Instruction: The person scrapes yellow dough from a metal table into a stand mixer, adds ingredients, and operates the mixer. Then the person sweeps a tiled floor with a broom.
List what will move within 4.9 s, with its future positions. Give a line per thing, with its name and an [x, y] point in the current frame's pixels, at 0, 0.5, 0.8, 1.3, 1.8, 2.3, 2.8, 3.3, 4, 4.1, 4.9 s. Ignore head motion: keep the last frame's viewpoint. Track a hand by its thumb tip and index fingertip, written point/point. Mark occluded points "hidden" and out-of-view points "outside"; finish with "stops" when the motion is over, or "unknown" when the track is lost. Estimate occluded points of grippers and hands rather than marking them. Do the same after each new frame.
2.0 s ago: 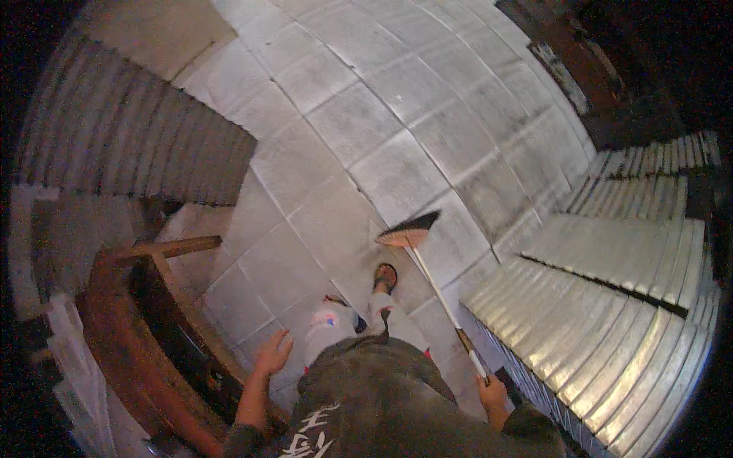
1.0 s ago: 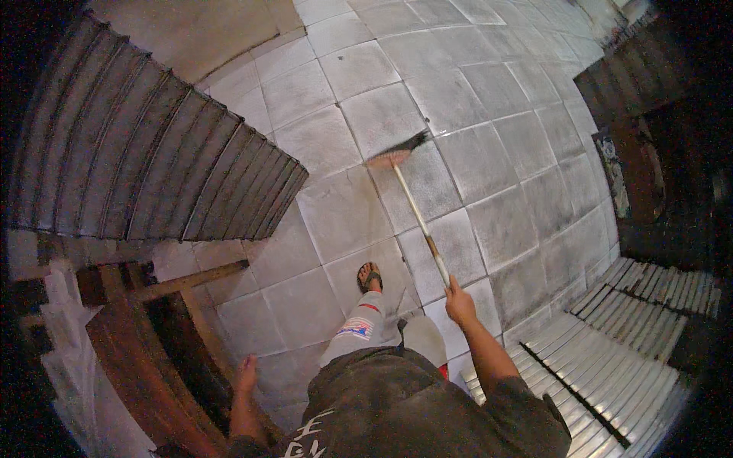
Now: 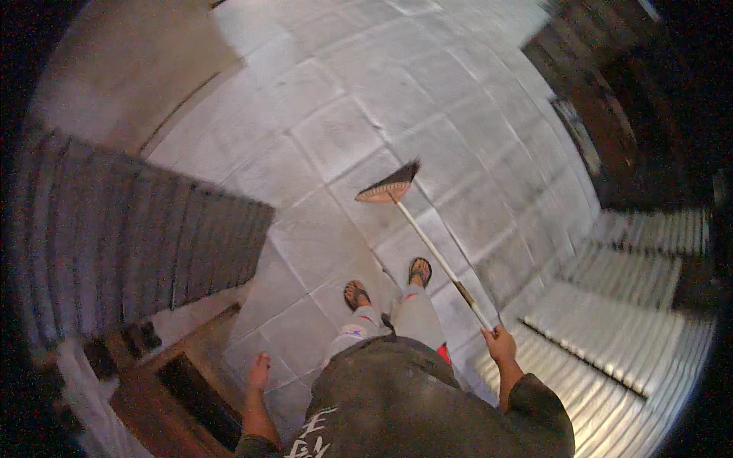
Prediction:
broom with white handle and pink head: [433, 248] [535, 333] [491, 231] [478, 213] [526, 337] [543, 179] [533, 148] [612, 229] [552, 106] [554, 107] [561, 79]
left hand: [267, 357]/[265, 358] [302, 318]/[299, 322] [310, 356]/[307, 360] [328, 342]/[326, 346] [403, 215]/[392, 217] [403, 155]/[392, 163] [409, 157]/[396, 164] [522, 138]/[509, 142] [526, 176]/[515, 186] [523, 174]/[512, 184] [524, 122]/[517, 134]
right hand: [485, 330]/[494, 336] [540, 374]/[539, 374] [523, 279]/[522, 274] [512, 278]/[510, 275] [514, 385]/[513, 385] [560, 220]/[556, 221] [567, 200]/[563, 202] [622, 258]/[620, 263] [578, 136]/[574, 136] [582, 139]/[578, 139] [588, 100]/[586, 101]

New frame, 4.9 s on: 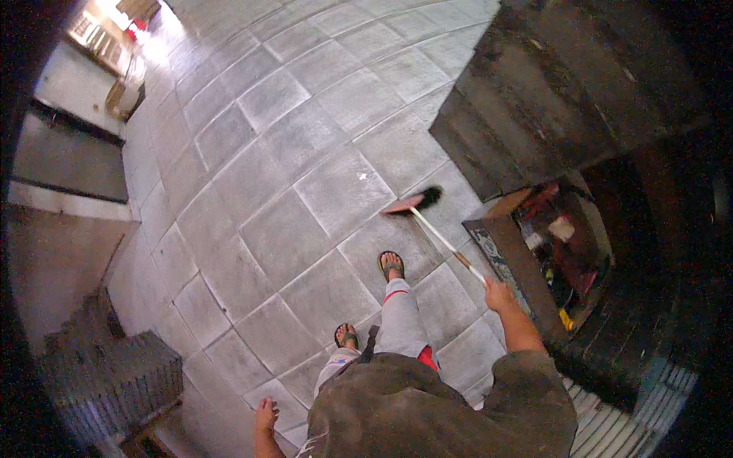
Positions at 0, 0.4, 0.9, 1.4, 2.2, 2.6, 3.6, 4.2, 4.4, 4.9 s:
broom with white handle and pink head: [443, 240] [320, 208] [466, 201] [263, 205] [406, 71] [288, 74] [289, 28] [289, 26] [329, 5] outside
left hand: [269, 397]/[271, 398] [305, 402]/[308, 402] [319, 390]/[325, 394] [244, 378]/[251, 379] [249, 252]/[256, 263] [240, 218]/[248, 229] [238, 130]/[245, 137] outside outside outside
right hand: [487, 286]/[488, 279] [366, 218]/[366, 215] [531, 230]/[531, 224] [311, 203]/[310, 199] [440, 86]/[444, 88] [321, 68]/[323, 71] [325, 8]/[325, 11] outside/[342, 1] outside outside/[370, 2]

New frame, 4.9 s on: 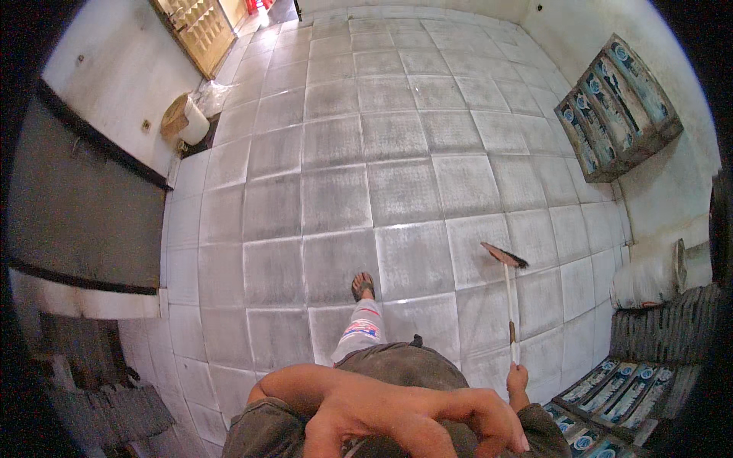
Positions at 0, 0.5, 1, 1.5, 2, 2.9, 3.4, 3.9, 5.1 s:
broom with white handle and pink head: [511, 311] [476, 279] [498, 167] [436, 71] [371, 60] [472, 57] [385, 59] [474, 59] [448, 24]
left hand: outside [420, 127]/[439, 135] [314, 157]/[307, 167] [322, 149]/[322, 162] [333, 108]/[333, 120] [377, 76]/[376, 88] [380, 92]/[380, 104] [357, 86]/[356, 95] [377, 37]/[376, 45]
right hand: [514, 362]/[514, 369] [488, 328]/[484, 333] [512, 194]/[514, 201] [468, 78]/[470, 81] [407, 61]/[402, 62] [504, 51]/[505, 55] [415, 57]/[413, 59] [503, 61]/[507, 69] [474, 20]/[475, 23]

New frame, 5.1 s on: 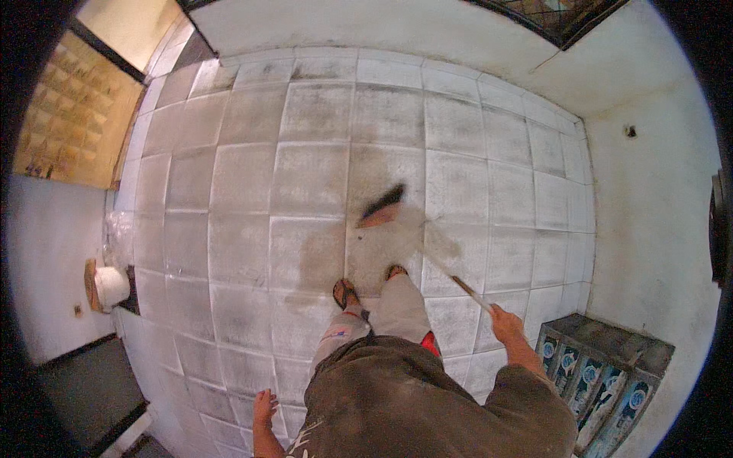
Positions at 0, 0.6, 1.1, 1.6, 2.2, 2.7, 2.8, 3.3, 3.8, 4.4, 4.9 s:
broom with white handle and pink head: [444, 269] [478, 148] [360, 143] [520, 190] [525, 121] [562, 134] [574, 135] [590, 159] [544, 167] [581, 178] [513, 121]
left hand: [268, 390]/[270, 391] [291, 374]/[293, 378] [278, 313]/[280, 318] [257, 186]/[253, 193] [360, 100]/[352, 114] [405, 51]/[400, 61] [419, 50]/[411, 58] [471, 58]/[457, 64] [426, 70]/[418, 76] [424, 108]/[415, 117] [453, 192]/[444, 207]
right hand: [493, 313]/[493, 306] [521, 179]/[518, 173] [414, 156]/[409, 151] [535, 243]/[533, 249] [543, 154]/[539, 154] [568, 166]/[567, 169] [573, 162]/[574, 165] [583, 174]/[584, 175] [535, 182]/[536, 186] [610, 212]/[608, 214] [553, 141]/[547, 137]

